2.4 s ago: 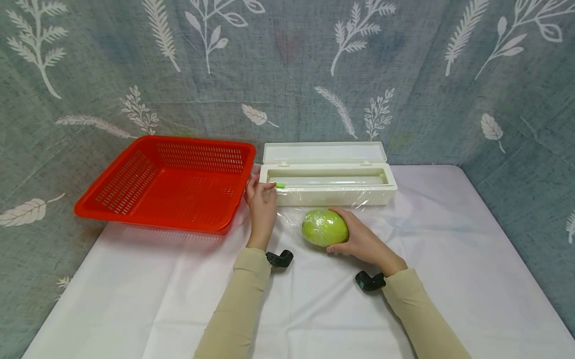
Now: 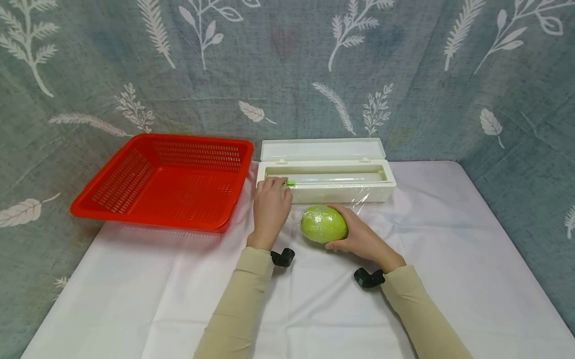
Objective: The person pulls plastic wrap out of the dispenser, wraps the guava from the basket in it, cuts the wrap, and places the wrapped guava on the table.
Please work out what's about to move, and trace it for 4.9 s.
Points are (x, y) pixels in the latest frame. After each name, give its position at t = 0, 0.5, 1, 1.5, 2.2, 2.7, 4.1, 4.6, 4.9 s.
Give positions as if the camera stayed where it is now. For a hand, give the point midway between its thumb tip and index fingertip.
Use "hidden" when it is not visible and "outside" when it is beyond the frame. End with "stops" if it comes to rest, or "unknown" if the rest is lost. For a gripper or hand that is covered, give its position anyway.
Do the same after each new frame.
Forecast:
small green slide cutter: (291, 182) (292, 183) (296, 183) (296, 183) (304, 183) (306, 183) (313, 183) stops
left hand: (276, 183) (276, 184) (282, 185) (281, 187) (290, 189) (295, 192) (302, 191) stops

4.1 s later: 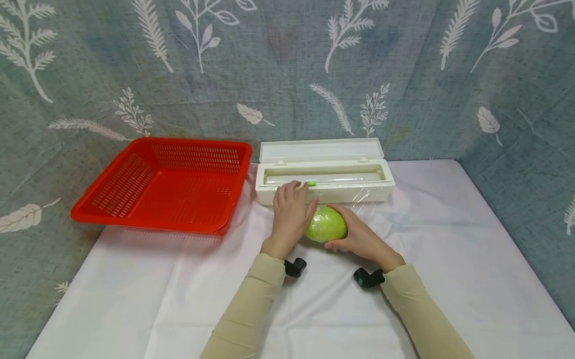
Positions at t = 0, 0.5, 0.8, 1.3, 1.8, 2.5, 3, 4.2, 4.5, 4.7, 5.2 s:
green guava: (325, 223) (328, 224) (328, 225) (329, 224) (327, 224) (332, 223) (332, 223) (334, 226) stops
clear plastic wrap sheet: (332, 202) (335, 202) (334, 202) (335, 202) (334, 202) (343, 201) (345, 202) (348, 204) (352, 204) stops
small green slide cutter: (312, 183) (316, 183) (315, 183) (317, 184) (319, 183) (320, 182) (324, 182) (338, 182) (341, 182) stops
left hand: (301, 191) (304, 191) (303, 191) (304, 192) (305, 192) (308, 191) (311, 189) (323, 192) (326, 192) stops

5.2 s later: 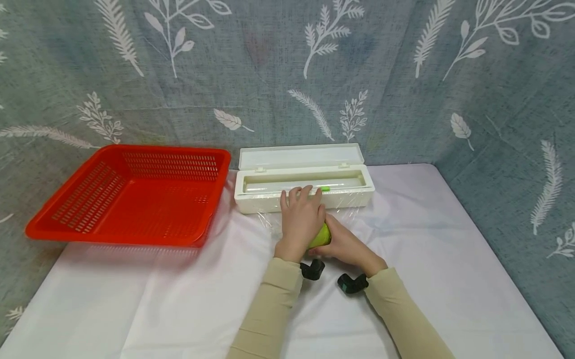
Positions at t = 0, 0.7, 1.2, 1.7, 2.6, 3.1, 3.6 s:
green guava: (320, 235) (321, 237) (320, 238) (288, 229) (292, 227) stops
clear plastic wrap sheet: (337, 211) (340, 212) (341, 212) (341, 211) (352, 213) stops
small green slide cutter: (325, 189) (327, 189) (331, 188) (331, 187) (338, 187) stops
left hand: (311, 197) (315, 198) (318, 197) (315, 196) (329, 196) stops

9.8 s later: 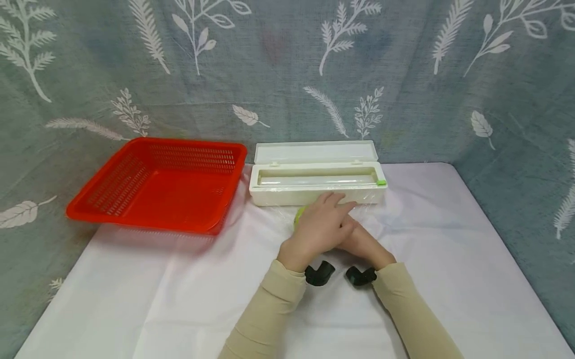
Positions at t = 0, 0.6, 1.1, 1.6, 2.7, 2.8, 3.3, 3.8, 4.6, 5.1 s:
green guava: (300, 216) (317, 225) stops
left hand: (341, 213) (262, 210) (257, 207) (268, 201) (282, 206) (285, 207) (283, 207) (286, 195) (298, 201) (305, 204)

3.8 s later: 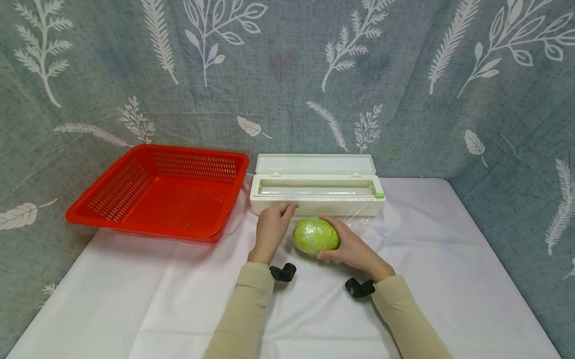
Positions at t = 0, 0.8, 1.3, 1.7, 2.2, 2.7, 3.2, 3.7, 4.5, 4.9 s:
clear plastic wrap sheet: (323, 214) (329, 213) (333, 213) (340, 213) (342, 213) (340, 213) (340, 212) (338, 215) (346, 223) (347, 224)
left hand: (287, 204) (299, 210) (306, 213) (310, 213) (316, 224) (307, 230) (307, 218) (306, 221) (306, 226) (306, 229)
right hand: (308, 235) (309, 234) (310, 233) (310, 231) (312, 230) (312, 230) (312, 231) (327, 217) (354, 209) (346, 209)

